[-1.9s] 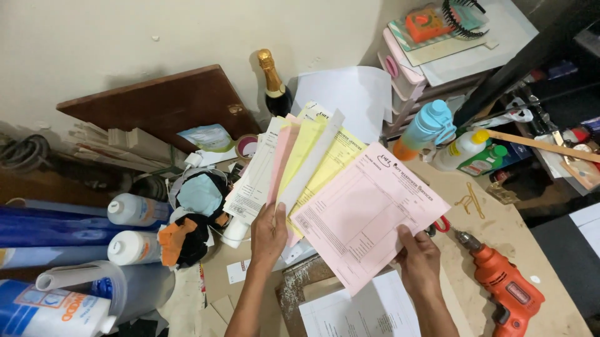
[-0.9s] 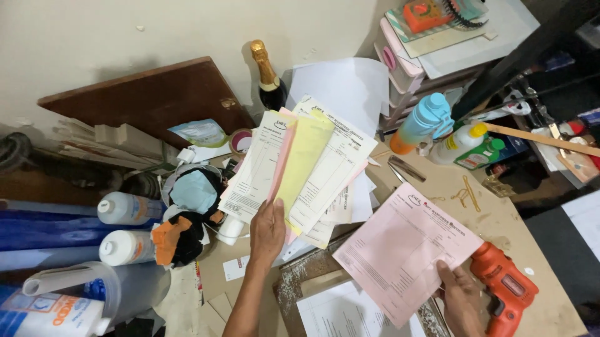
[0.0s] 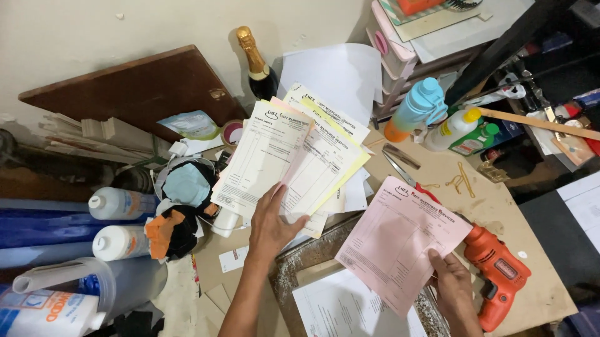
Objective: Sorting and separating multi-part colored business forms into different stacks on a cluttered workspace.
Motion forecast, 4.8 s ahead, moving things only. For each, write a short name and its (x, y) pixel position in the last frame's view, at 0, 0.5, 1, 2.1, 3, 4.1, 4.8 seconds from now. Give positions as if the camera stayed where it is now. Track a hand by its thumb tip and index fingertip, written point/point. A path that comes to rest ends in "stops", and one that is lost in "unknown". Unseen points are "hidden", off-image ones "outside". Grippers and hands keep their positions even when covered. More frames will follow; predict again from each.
stack of white, yellow and pink invoice forms: (262, 161) (266, 160) (266, 160) (271, 178) (252, 230) (232, 328) outside
pink invoice sheet: (401, 243) (416, 239) (405, 238) (309, 192) hidden hidden hidden
thin set of white, yellow and pink forms: (323, 173) (323, 173) (323, 173) (332, 168) (369, 280) outside outside
left hand: (307, 218)/(283, 185) (308, 214)/(290, 191) (279, 194)/(286, 196) (292, 218)/(285, 201) (252, 275)/(244, 256) outside/(212, 328) outside/(213, 326)
right hand: (431, 252)/(428, 244) (458, 249)/(455, 233) (447, 247)/(444, 230) (311, 191)/(313, 187) (349, 293)/(359, 264) outside outside

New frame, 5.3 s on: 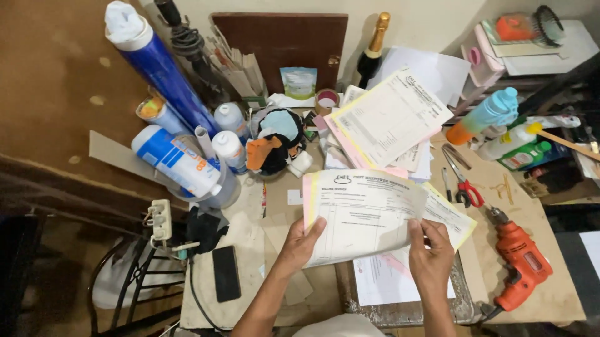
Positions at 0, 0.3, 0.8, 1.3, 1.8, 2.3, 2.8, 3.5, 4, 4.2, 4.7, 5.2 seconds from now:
stack of white, yellow and pink invoice forms: (361, 215) (363, 220) (312, 229) (318, 219) (357, 230) (382, 214) (399, 204) (400, 203) (399, 207) (392, 208) (388, 243) (406, 229)
thin set of white, yellow and pink forms: (445, 223) (445, 223) (431, 226) (425, 229) (420, 238) (422, 245) (431, 239) stops
left hand: (323, 221)/(331, 207) (323, 220)/(335, 207) (276, 217)/(271, 219) (309, 217)/(291, 189) (342, 229)/(334, 222) (360, 223)/(354, 214) (366, 206)/(367, 197) (370, 203)/(381, 209) (364, 204)/(372, 192) (374, 212)/(352, 194) (368, 243)/(351, 220) (386, 225)/(382, 216)
right hand: (413, 223)/(410, 220) (415, 227)/(421, 220) (431, 254)/(428, 250) (465, 232)/(465, 240) (466, 239)/(465, 243) (476, 233)/(477, 232) (425, 206)/(418, 195) (425, 207)/(414, 190) (423, 208)/(413, 193) (414, 211)/(411, 192) (411, 253)/(404, 251) (432, 247)/(434, 240)

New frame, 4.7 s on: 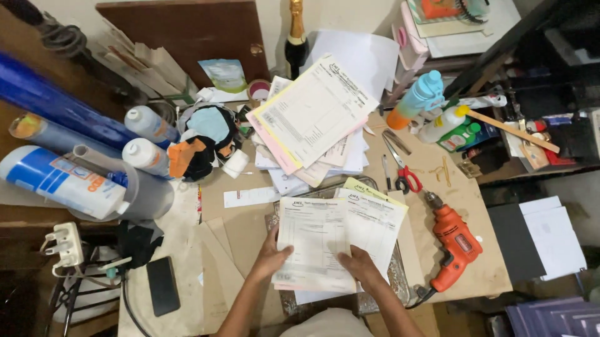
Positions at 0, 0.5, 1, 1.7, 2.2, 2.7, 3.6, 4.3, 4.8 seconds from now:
stack of white, yellow and pink invoice forms: (316, 243) (332, 228) (327, 204) (310, 183) (318, 122) (322, 113) (321, 117) (310, 114) (300, 99)
white-topped form set with yellow and pink copies: (314, 112) (314, 112) (314, 112) (314, 112) (314, 112) (314, 112) (314, 112) (314, 112) (333, 107)
left hand: (293, 248)/(279, 223) (308, 228)/(306, 218) (301, 191)/(298, 182) (283, 176)/(279, 168) (292, 107)/(277, 90) (341, 122)/(321, 114) (307, 116)/(303, 97) (309, 116)/(314, 117) (297, 102)/(299, 110)
right hand: (337, 253)/(335, 249) (360, 244)/(364, 235) (367, 247)/(369, 233) (353, 194)/(347, 192) (346, 153)/(342, 163) (336, 139)/(338, 142) (345, 140)/(343, 147) (366, 118)/(372, 115) (364, 74)/(364, 78)

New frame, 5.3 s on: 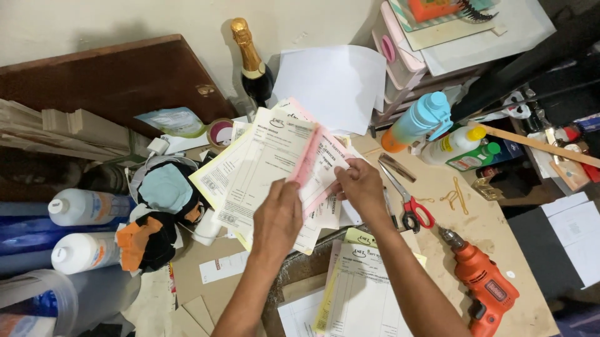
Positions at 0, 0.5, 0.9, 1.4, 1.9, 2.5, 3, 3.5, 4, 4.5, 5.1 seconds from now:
stack of white, yellow and pink invoice forms: (270, 173) (273, 171) (274, 174) (272, 176) (272, 173) (285, 177) (290, 174) (298, 177) (291, 172) (292, 174) (294, 178)
left hand: (294, 195)/(297, 187) (299, 189)/(300, 181) (299, 188)/(297, 182) (303, 188)/(297, 183) (307, 188)/(300, 185) (299, 224)/(274, 163) (314, 220)/(289, 174) (287, 191)/(299, 181) (309, 214)/(297, 183) (326, 228)/(301, 184) (304, 210)/(302, 192)
right hand: (336, 169)/(341, 165) (353, 161)/(356, 157) (337, 150)/(338, 149) (326, 150)/(326, 150) (345, 149)/(349, 142) (290, 204)/(298, 194) (297, 200)/(303, 206) (326, 202)/(324, 215) (316, 201)/(321, 196) (322, 207)/(320, 204) (321, 198)/(321, 212)

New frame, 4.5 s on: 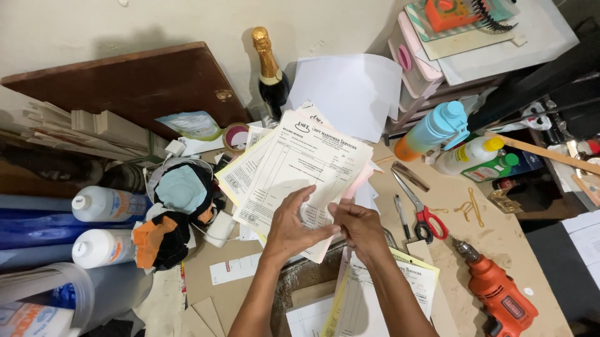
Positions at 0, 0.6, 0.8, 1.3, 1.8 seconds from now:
left hand: (337, 235)/(313, 190) (315, 215)/(314, 198) (317, 204)/(312, 194) (343, 232)/(322, 194) (343, 233)/(329, 198)
right hand: (333, 213)/(331, 210) (332, 204)/(331, 218) (336, 205)/(332, 216) (348, 206)/(339, 218) (438, 304)/(436, 309)

